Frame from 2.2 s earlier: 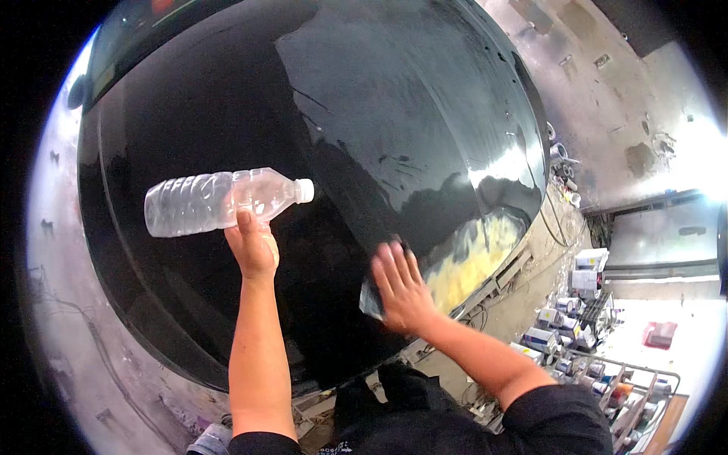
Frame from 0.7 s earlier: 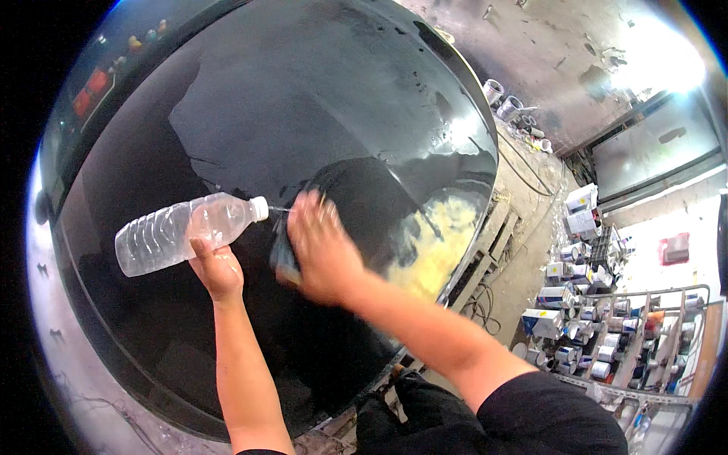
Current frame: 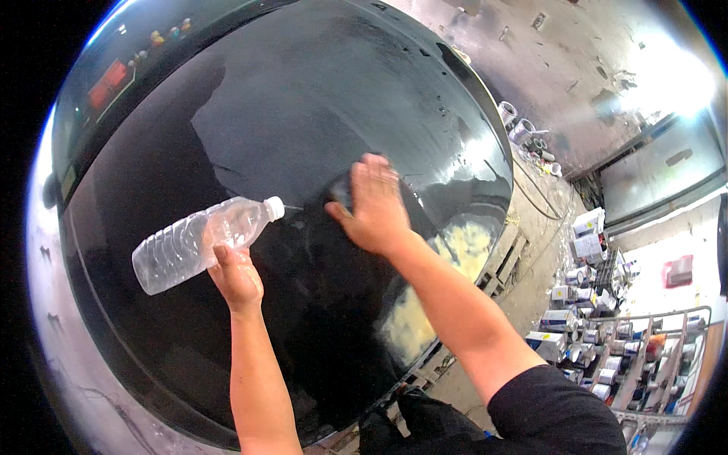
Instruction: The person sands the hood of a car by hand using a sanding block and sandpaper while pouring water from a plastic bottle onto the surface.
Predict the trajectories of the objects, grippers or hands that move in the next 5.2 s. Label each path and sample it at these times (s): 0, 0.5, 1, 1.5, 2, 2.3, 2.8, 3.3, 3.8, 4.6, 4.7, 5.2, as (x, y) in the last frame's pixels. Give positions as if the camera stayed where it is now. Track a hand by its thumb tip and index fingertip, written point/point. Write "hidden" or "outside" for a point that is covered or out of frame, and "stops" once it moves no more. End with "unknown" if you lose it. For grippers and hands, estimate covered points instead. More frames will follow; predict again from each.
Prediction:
clear plastic water bottle with white cap: (205, 241) (161, 231) (155, 231) (153, 235) (151, 239) (155, 233) (148, 248) (145, 258) (149, 260) (166, 253) stops
sanding block wrapped in dark sandpaper: (347, 193) (279, 203) (244, 230) (243, 247) (248, 253) (257, 151) (219, 168) (206, 181) (182, 179) (247, 83) (201, 113) (178, 130)
left hand: (213, 245)/(215, 212) (166, 237)/(172, 207) (159, 232)/(165, 207) (162, 229)/(165, 209) (161, 227)/(160, 211) (166, 223)/(167, 206) (158, 233)/(153, 219) (156, 236)/(147, 227) (161, 240)/(150, 228) (179, 227)/(164, 220) stops
right hand: (332, 206)/(363, 163) (270, 222)/(290, 174) (242, 256)/(249, 201) (239, 272)/(242, 216) (247, 283)/(243, 226) (241, 170)/(260, 127) (210, 187)/(225, 140) (194, 204)/(204, 156) (186, 194)/(187, 156) (227, 95)/(254, 82) (192, 127)/(208, 94) (175, 146)/(184, 115)

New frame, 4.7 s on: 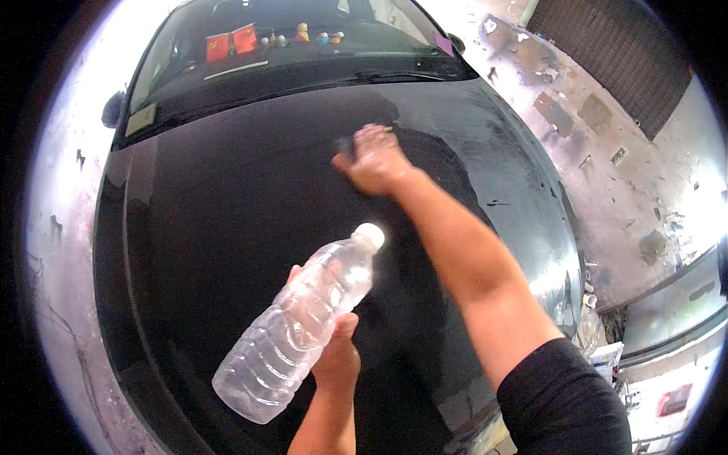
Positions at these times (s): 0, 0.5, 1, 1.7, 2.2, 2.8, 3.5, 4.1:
clear plastic water bottle with white cap: (299, 325) (295, 329) (295, 329) (257, 333) (294, 323) (291, 313) (329, 300) (333, 325)
sanding block wrapped in dark sandpaper: (351, 149) (312, 151) (293, 167) (398, 247) (466, 223) (485, 266) (502, 313) (429, 401)
left hand: (351, 315)/(291, 273) (353, 318)/(290, 273) (354, 323)/(286, 276) (302, 322)/(255, 279) (352, 321)/(310, 271) (342, 323)/(310, 265) (366, 329)/(348, 265) (358, 359)/(351, 291)
right hand: (337, 161)/(364, 131) (304, 169)/(323, 137) (291, 187)/(304, 148) (393, 275)/(404, 223) (452, 228)/(475, 201) (353, 286)/(376, 236) (490, 317)/(518, 293) (413, 418)/(450, 374)

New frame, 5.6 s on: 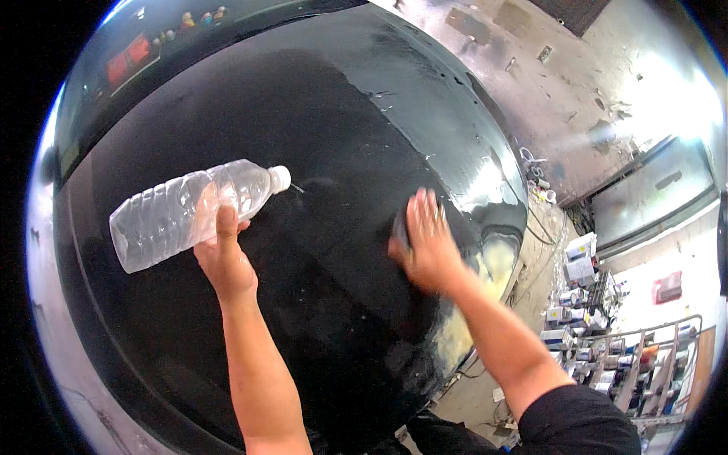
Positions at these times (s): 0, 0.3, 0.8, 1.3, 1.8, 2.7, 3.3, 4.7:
clear plastic water bottle with white cap: (195, 214) (191, 223) (177, 236) (179, 246) (188, 253) (169, 267) (150, 258) (145, 277)
sanding block wrapped in dark sandpaper: (404, 227) (316, 260) (297, 216) (283, 166) (264, 143) (221, 181) (240, 206) (190, 162)
left hand: (224, 209)/(216, 191) (218, 206)/(203, 193) (205, 207)/(188, 203) (208, 209)/(188, 208) (214, 213)/(191, 215) (185, 229)/(165, 231) (171, 231)/(167, 223) (167, 246)/(151, 242)
right hand: (390, 244)/(413, 202) (311, 274)/(315, 213) (293, 228)/(297, 175) (282, 183)/(285, 137) (261, 151)/(265, 116) (223, 204)/(215, 160) (247, 228)/(244, 179) (190, 170)/(193, 134)

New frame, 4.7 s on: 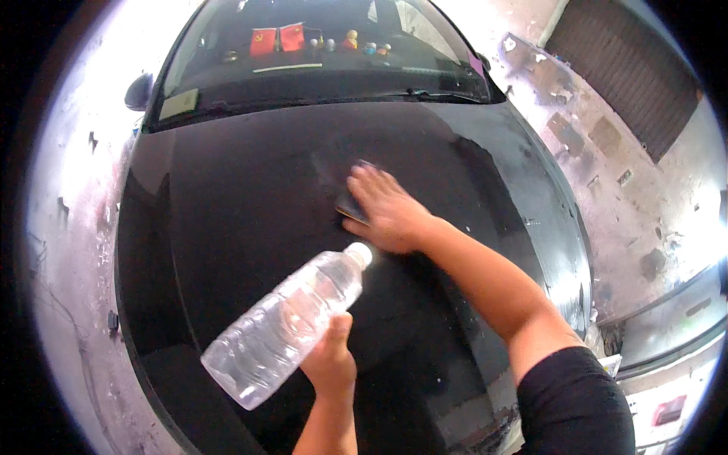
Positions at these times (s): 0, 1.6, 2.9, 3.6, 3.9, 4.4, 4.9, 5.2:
clear plastic water bottle with white cap: (287, 326) (299, 327) (300, 319) (317, 304) (368, 372) (357, 363) (311, 390) (281, 443)
sanding block wrapped in dark sandpaper: (354, 200) (394, 143) (372, 184) (406, 325) outside outside outside (408, 394)
left hand: (343, 310)/(303, 286) (347, 324)/(306, 294) (343, 306)/(306, 275) (348, 322)/(335, 275) (391, 398)/(382, 343) (377, 384)/(371, 334) (342, 407)/(324, 356) outside/(284, 405)
right hand: (354, 211)/(365, 170) (392, 151)/(398, 126) (364, 197)/(385, 165) (393, 347)/(423, 300) outside/(470, 444) outside/(461, 449) outside/(379, 442) (398, 408)/(427, 370)

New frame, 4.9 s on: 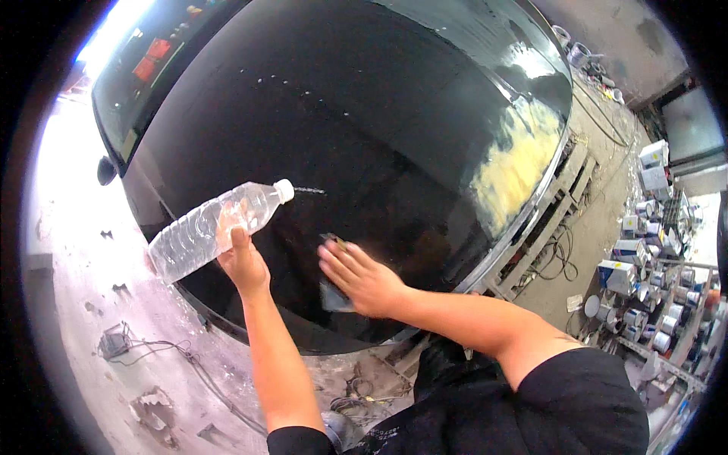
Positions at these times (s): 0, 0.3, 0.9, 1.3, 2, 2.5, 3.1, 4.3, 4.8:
clear plastic water bottle with white cap: (216, 230) (219, 282) (210, 265) (232, 240) (293, 255) (303, 254) (296, 248) (485, 28) outside
sanding block wrapped in dark sandpaper: (337, 284) (317, 200) (279, 231) (335, 225) (438, 294) (467, 267) (355, 384) (489, 19) outside
left hand: (233, 229)/(226, 205) (236, 278)/(221, 254) (222, 267)/(217, 242) (246, 247)/(247, 213) (326, 277)/(320, 223) (335, 278)/(331, 221) (321, 266)/(325, 224) (342, 180)/(289, 154) (193, 85)/(169, 98)
right hand: (345, 294)/(325, 261) (317, 218)/(319, 171) (292, 249)/(292, 207) (333, 240)/(350, 200) (415, 297)/(469, 283) (453, 269)/(496, 269) (351, 396)/(361, 369) (537, 68)/(506, 11) outside

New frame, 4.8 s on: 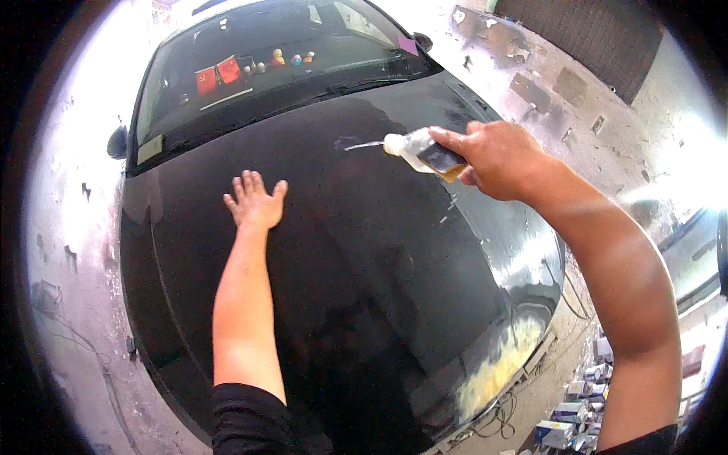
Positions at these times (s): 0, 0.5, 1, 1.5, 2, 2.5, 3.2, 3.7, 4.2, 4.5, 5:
clear plastic water bottle with white cap: (430, 152) (428, 122) (459, 149) (465, 188) (524, 223) (521, 236) (538, 293) (537, 330) (512, 347) (519, 360) (506, 393)
sanding block wrapped in dark sandpaper: (441, 160) (440, 133) (477, 164) (480, 203) (532, 235) (530, 248) (544, 305) (545, 343) (522, 362) (529, 371) (522, 396)
left hand: (280, 184)/(251, 172) (268, 135)/(246, 130) (371, 152)/(358, 131) (289, 179)/(265, 158) (442, 231)/(425, 199) (306, 210)/(280, 185) (485, 357)/(486, 320) (431, 352)/(417, 316) (331, 331)/(299, 304) (450, 375)/(432, 348) (359, 445)/(324, 453)
right hand: (469, 174)/(439, 133) (468, 126)/(437, 108) (496, 161)/(462, 135) (498, 198)/(467, 172) (552, 225)/(522, 206) (546, 237)/(521, 220) (563, 292)/(538, 277) (557, 325)/(538, 318) (539, 337)/(510, 335) (543, 351)/(521, 347) (534, 375)/(504, 383)

